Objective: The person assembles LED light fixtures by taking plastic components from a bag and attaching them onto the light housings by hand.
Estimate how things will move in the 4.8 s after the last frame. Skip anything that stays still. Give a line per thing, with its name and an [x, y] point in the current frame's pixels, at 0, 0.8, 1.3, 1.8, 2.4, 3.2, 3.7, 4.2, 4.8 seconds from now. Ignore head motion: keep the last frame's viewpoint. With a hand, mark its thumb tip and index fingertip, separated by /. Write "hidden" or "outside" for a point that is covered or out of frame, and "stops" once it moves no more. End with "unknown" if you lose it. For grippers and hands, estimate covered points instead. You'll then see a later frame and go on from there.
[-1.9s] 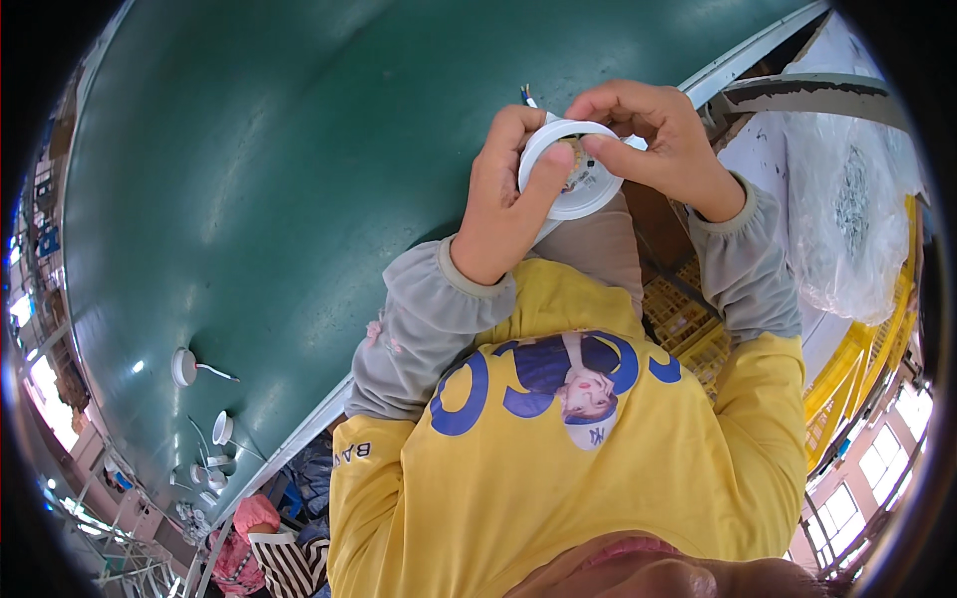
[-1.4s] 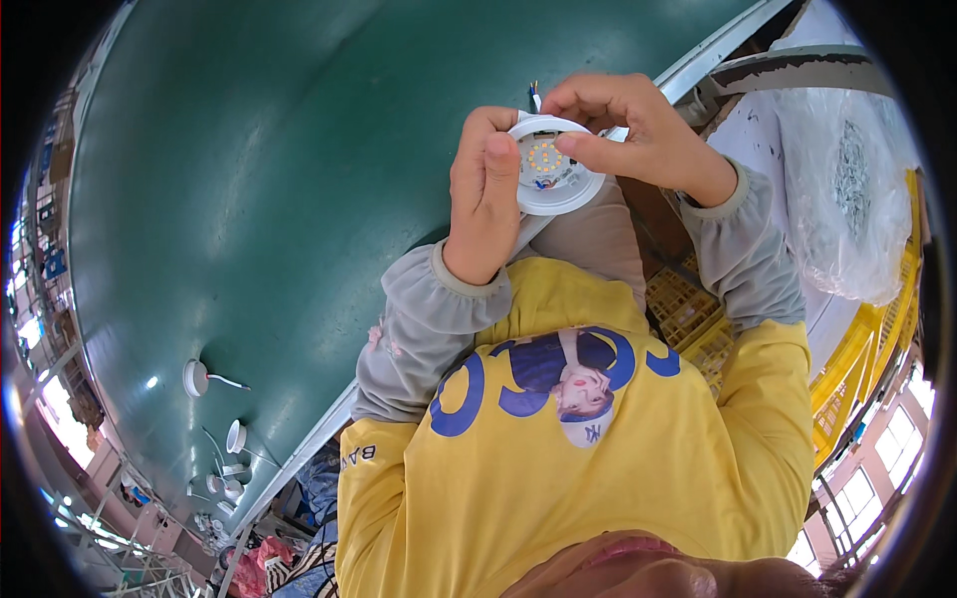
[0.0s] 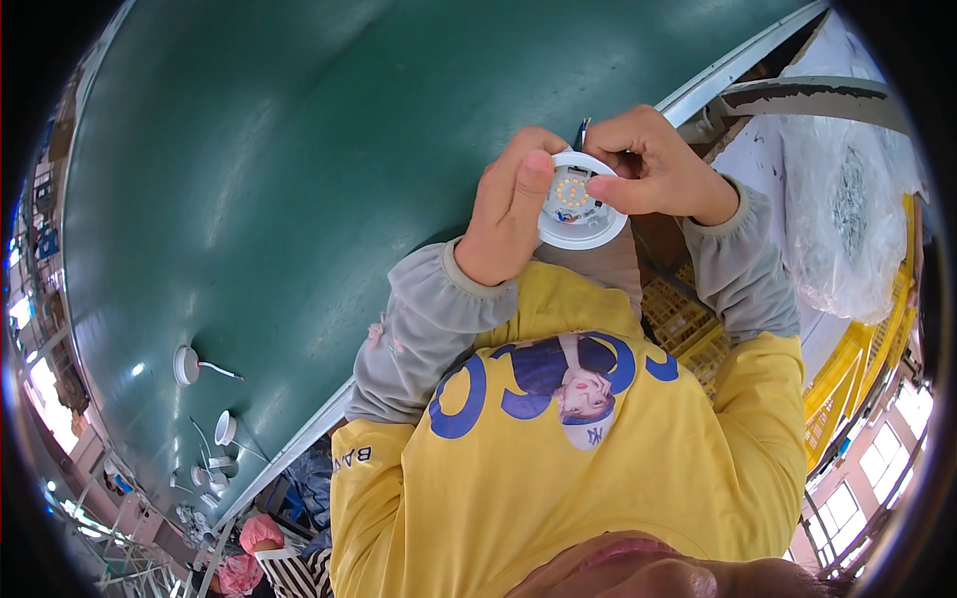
white round LED light housing with cable: [577, 199] [578, 189] [584, 190] [603, 205] [625, 232] [629, 235] [625, 230] [652, 240] [672, 255]
left hand: [535, 149]/[564, 164] [535, 151]/[560, 160] [541, 163]/[560, 160] [577, 175]/[585, 169] [607, 191]/[611, 192] [612, 196]/[620, 194] [614, 198]/[617, 194] [643, 202]/[638, 197] [671, 217]/[662, 215]
right hand: [588, 192]/[616, 184] [588, 180]/[599, 164] [589, 177]/[602, 163] [612, 189]/[621, 182] [638, 225]/[647, 212] [639, 232]/[652, 219] [635, 217]/[640, 209] [661, 221]/[658, 211] [684, 237]/[681, 232]

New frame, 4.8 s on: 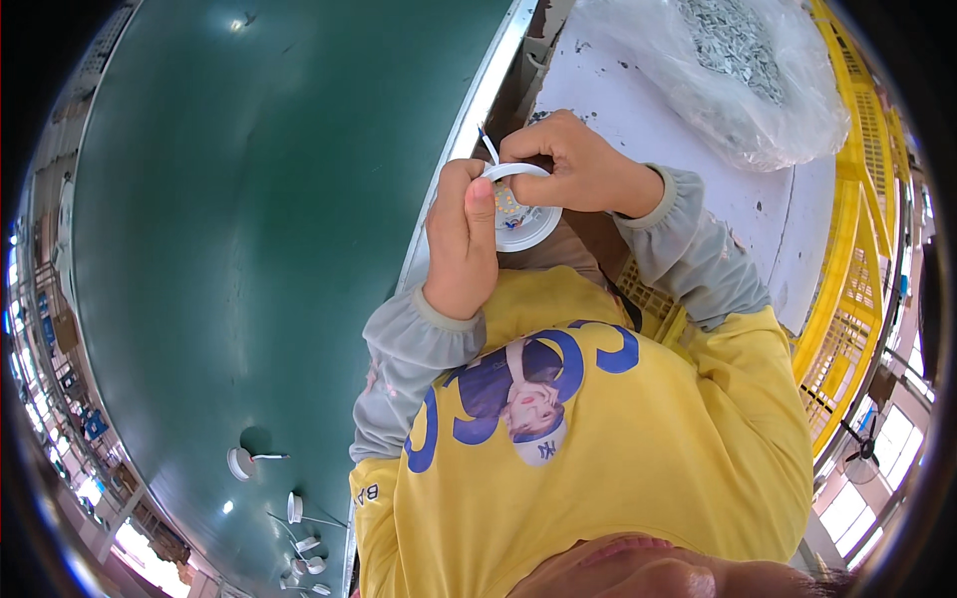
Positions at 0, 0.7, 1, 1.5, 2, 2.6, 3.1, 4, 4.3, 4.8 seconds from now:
white round LED light housing with cable: [517, 206] [523, 196] [521, 205] [524, 209] [538, 213] [541, 217] [545, 217] [555, 228] [559, 231] [561, 234]
left hand: [477, 180]/[493, 180] [487, 168]/[494, 169] [478, 164]/[489, 170] [479, 177]/[495, 175] [501, 181]/[508, 182] [504, 185]/[509, 185] [504, 190]/[512, 189] [524, 193]/[531, 189] [524, 199]/[535, 192] [525, 202]/[536, 194]
right hand: [520, 185]/[522, 181] [531, 177]/[520, 167] [526, 185]/[520, 175] [524, 202]/[524, 190] [543, 202]/[545, 190] [540, 200]/[545, 188] [543, 199]/[550, 188] [561, 214]/[563, 199] [564, 219]/[566, 201] [562, 222]/[569, 206]

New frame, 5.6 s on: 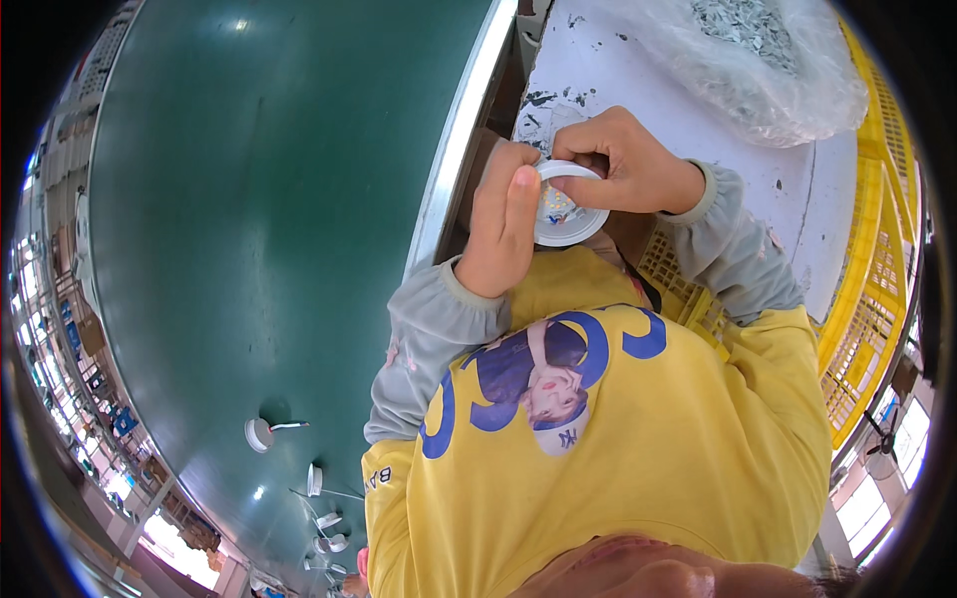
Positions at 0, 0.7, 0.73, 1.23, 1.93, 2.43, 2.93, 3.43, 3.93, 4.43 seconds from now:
white round LED light housing with cable: [565, 202] [560, 201] [561, 202] [565, 213] [574, 244] [560, 212] [498, 231] [492, 245] [503, 259] [503, 263]
left hand: [525, 168]/[541, 163] [529, 165]/[533, 170] [527, 165]/[532, 168] [518, 182]/[536, 173] [450, 194]/[475, 190] [463, 196]/[461, 176] [456, 205]/[467, 195] [447, 213]/[465, 219] [452, 219]/[479, 220] [454, 230]/[482, 229]
right hand: [565, 191]/[577, 176] [571, 180]/[565, 168] [572, 181]/[565, 169] [571, 195]/[566, 178] [592, 231]/[576, 211] [566, 194]/[552, 179] [505, 212]/[504, 197] [503, 224]/[508, 214] [497, 251]/[520, 230] [497, 257]/[521, 233]

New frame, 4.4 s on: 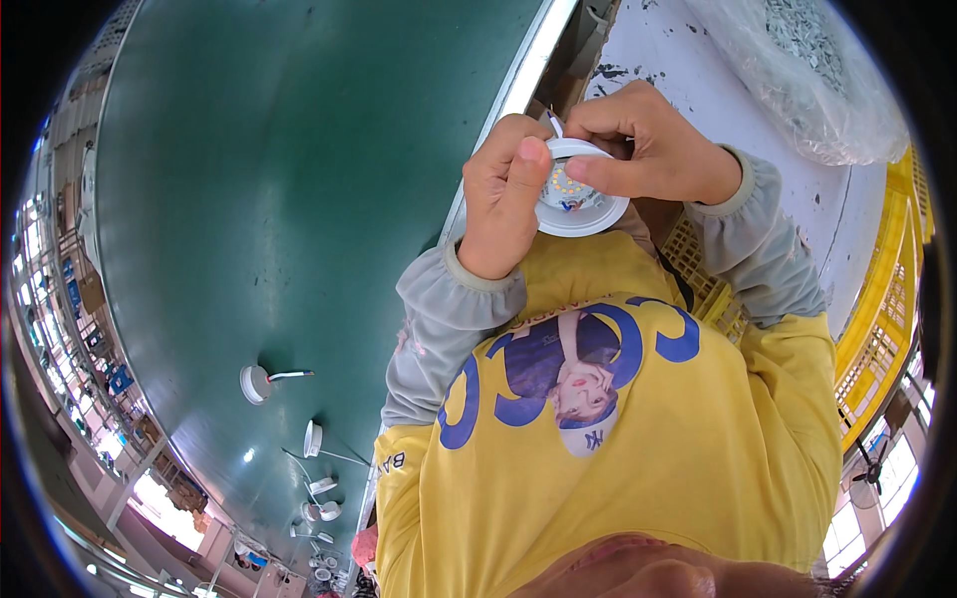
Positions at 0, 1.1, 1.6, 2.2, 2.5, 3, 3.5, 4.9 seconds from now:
white round LED light housing with cable: [577, 187] [577, 198] [498, 176] [431, 232] [438, 229] [447, 213] [451, 216] hidden
left hand: [536, 141]/[555, 154] [543, 145]/[557, 159] [417, 188]/[466, 106] [380, 200]/[435, 133] [396, 193]/[459, 138] [365, 184]/[455, 152] [381, 178]/[469, 151] [483, 184]/[483, 166]
right hand: [574, 177]/[594, 162] [592, 204]/[600, 181] [531, 196]/[512, 150] [465, 225]/[435, 199] [466, 221]/[460, 206] [474, 246]/[447, 186] [475, 237]/[444, 183] [897, 321]/[900, 313]

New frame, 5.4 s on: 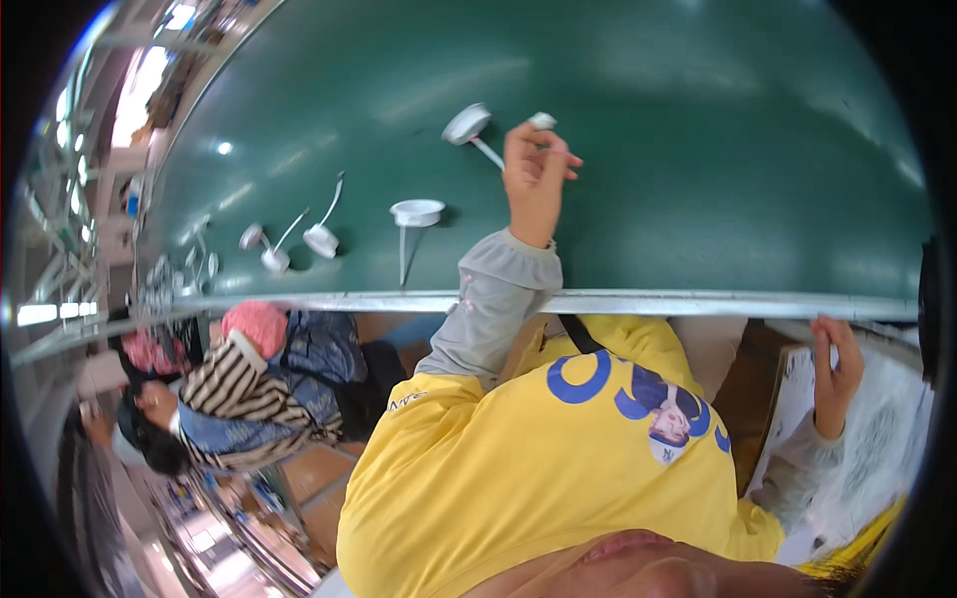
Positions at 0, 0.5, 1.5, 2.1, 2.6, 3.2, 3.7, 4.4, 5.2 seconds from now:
white round LED light housing with cable: [467, 124] [527, 114] [732, 224] [735, 233] [730, 224] [730, 240] [743, 295] [732, 289] [754, 313]
small white plastic clip: hidden hidden hidden hidden [837, 318] [814, 301] [785, 289] [764, 304] [778, 285]
left hand: [563, 146]/[546, 123] [529, 118]/[533, 116] [731, 215]/[733, 210] [735, 242]/[731, 203] [730, 227]/[731, 210] [735, 242]/[730, 222] [741, 290]/[752, 281] [738, 305]/[753, 278] [765, 304]/[766, 284]
right hand: [828, 337]/[828, 325] [883, 432]/[888, 426] [858, 455]/[866, 447] [869, 466]/[872, 464] [842, 335]/[845, 317] [815, 313]/[822, 308] [789, 303]/[793, 289] [772, 316]/[777, 307] [785, 293]/[781, 298]

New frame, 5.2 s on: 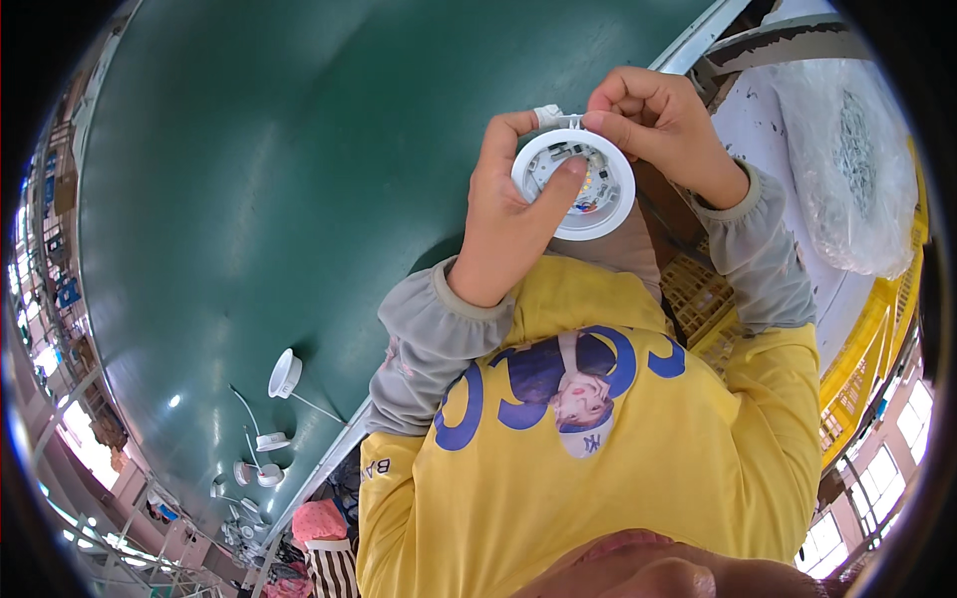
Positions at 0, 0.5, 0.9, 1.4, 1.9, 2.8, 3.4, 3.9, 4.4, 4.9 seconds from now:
white round LED light housing with cable: [574, 184] [586, 180] [586, 184] [590, 193] [592, 196] [591, 198] [589, 203] [565, 204] [563, 215] [562, 215]
small white plastic clip: [573, 120] [578, 123] [579, 127] [585, 135] hidden hidden hidden hidden hidden hidden
left hand: [578, 159]/[560, 133] [596, 164]/[577, 150] [595, 164]/[584, 154] [600, 175]/[585, 164] [602, 181]/[586, 167] [572, 179]/[574, 167] [581, 185]/[576, 170] [538, 157]/[554, 168] [527, 170]/[552, 179] [533, 168]/[543, 184]
right hand: [588, 120]/[592, 125] [594, 123]/[593, 130] [599, 131]/[595, 132] [598, 129]/[597, 140] [612, 186]/[607, 166] [606, 183]/[606, 171] [599, 184]/[602, 174] [573, 191]/[588, 180] [571, 203]/[580, 187] [578, 194]/[575, 177]

